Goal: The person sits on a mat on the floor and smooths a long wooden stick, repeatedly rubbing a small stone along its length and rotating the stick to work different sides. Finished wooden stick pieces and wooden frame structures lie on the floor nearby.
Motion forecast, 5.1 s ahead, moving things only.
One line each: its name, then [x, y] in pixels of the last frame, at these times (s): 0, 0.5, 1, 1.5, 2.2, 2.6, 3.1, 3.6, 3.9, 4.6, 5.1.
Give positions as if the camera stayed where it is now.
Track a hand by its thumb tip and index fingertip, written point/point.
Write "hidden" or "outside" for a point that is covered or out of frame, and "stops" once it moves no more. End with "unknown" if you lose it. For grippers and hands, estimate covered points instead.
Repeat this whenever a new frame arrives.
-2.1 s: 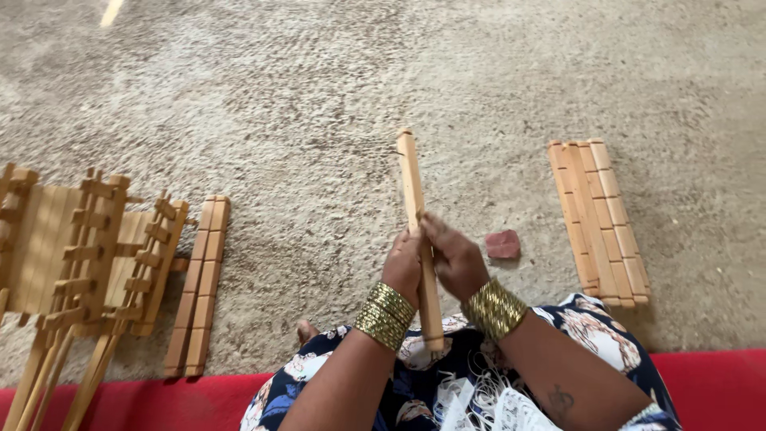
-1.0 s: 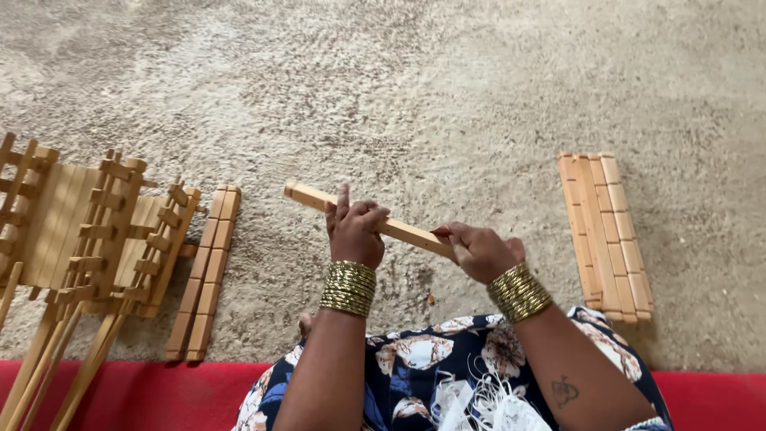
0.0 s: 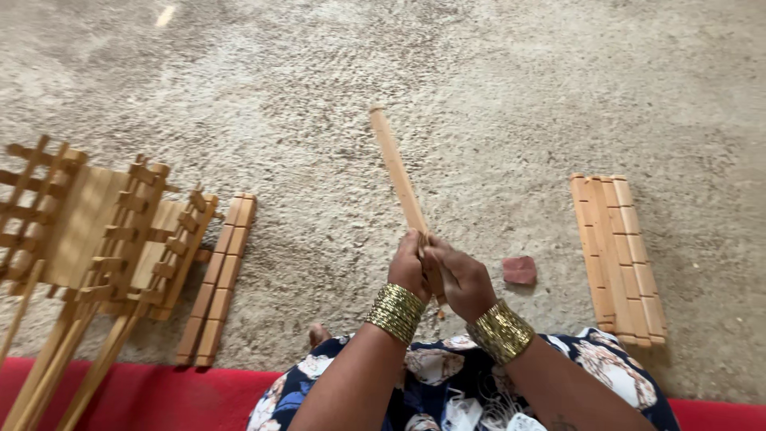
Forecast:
long wooden stick: [408, 204] [357, 200] [385, 199] [374, 199] [348, 192] [347, 198] [345, 198] [359, 206] [385, 181] [398, 180] [406, 178]
left hand: [412, 232]/[428, 236] [365, 225]/[384, 228] [387, 229]/[403, 233] [405, 230]/[404, 226] [384, 231]/[385, 224] [395, 233]/[390, 225] [379, 226]/[385, 223] [370, 233]/[394, 231] [405, 231]/[415, 230] [417, 235]/[425, 235] [422, 229]/[425, 236]
right hand: [437, 260]/[426, 251] [419, 286]/[404, 273] [426, 280]/[411, 270] [432, 272]/[422, 260] [425, 284]/[415, 262] [434, 273]/[423, 263] [424, 280]/[413, 261] [422, 268]/[416, 259] [449, 256]/[438, 239] [438, 266]/[430, 251] [441, 266]/[433, 251]

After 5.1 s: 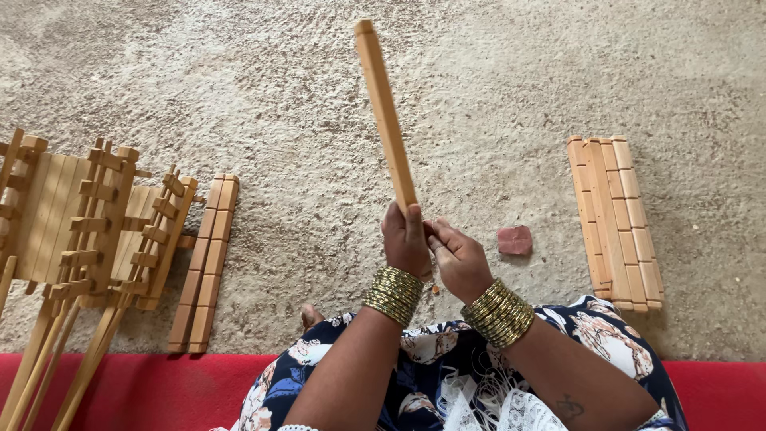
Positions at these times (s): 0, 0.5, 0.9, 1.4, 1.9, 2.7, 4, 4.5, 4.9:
long wooden stick: [395, 150] [401, 150] [403, 170] [404, 185] [363, 180] [374, 179] [392, 184] [428, 203] [363, 178]
left hand: [414, 203]/[418, 210] [415, 203]/[420, 208] [411, 206]/[427, 207] [398, 208]/[422, 208] [366, 200]/[386, 202] [361, 195]/[390, 195] [369, 201]/[414, 214] [408, 203]/[444, 212] [343, 194]/[379, 194]
right hand: [435, 239]/[426, 225] [437, 242]/[427, 228] [429, 236]/[425, 223] [429, 231]/[418, 223] [396, 265]/[385, 266] [406, 257]/[393, 262] [411, 255]/[397, 250] [441, 221]/[432, 226] [414, 265]/[400, 264]

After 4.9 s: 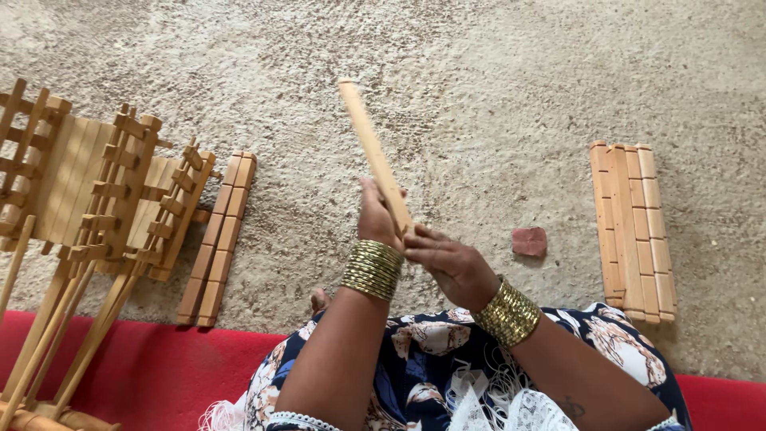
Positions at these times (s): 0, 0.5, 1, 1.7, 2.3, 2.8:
long wooden stick: [379, 168] [449, 198] [404, 175] [397, 171] [417, 182] [468, 212]
left hand: [358, 182]/[393, 185] [428, 204]/[457, 220] [384, 188]/[420, 199] [376, 186]/[412, 189] [390, 187]/[423, 196] [446, 209]/[469, 238]
right hand: [424, 259]/[411, 256] [462, 213]/[453, 211] [429, 240]/[419, 240] [428, 242]/[417, 238] [421, 252]/[411, 238] [479, 198]/[471, 196]

